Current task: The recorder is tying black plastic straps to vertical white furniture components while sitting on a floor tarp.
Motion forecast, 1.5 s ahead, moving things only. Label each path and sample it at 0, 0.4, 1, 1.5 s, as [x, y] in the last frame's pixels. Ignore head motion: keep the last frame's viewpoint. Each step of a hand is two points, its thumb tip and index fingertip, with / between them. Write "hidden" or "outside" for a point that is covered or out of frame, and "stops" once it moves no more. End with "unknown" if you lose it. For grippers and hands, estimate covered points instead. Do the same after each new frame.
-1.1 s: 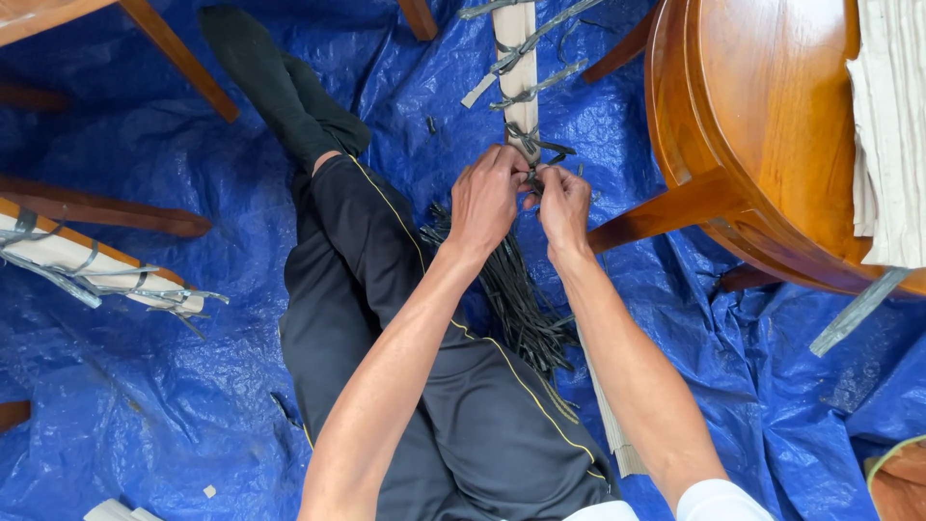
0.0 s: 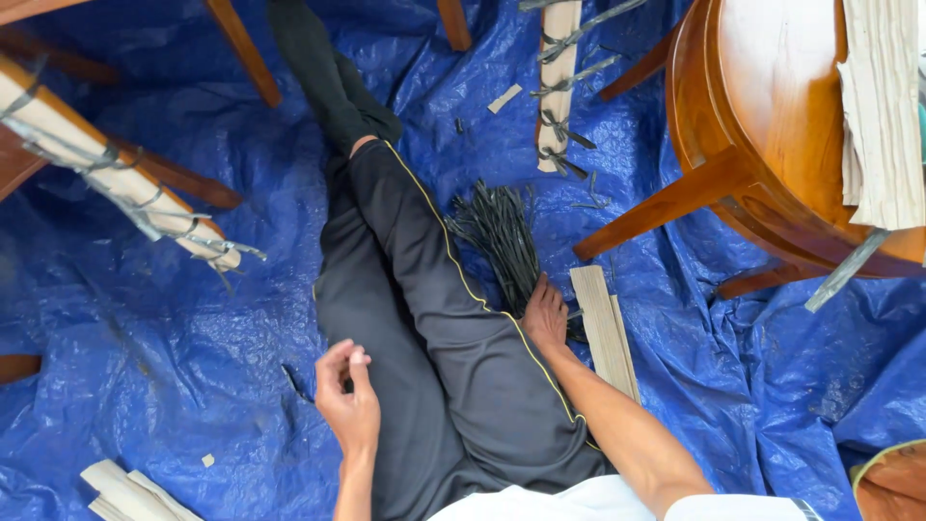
left hand: [356, 355]/[351, 346] [360, 380]/[356, 371] [364, 375]/[360, 368] [365, 366]/[362, 359]
right hand: [511, 311]/[549, 272] [521, 307]/[535, 292] [522, 286]/[537, 271] [516, 311]/[527, 299]

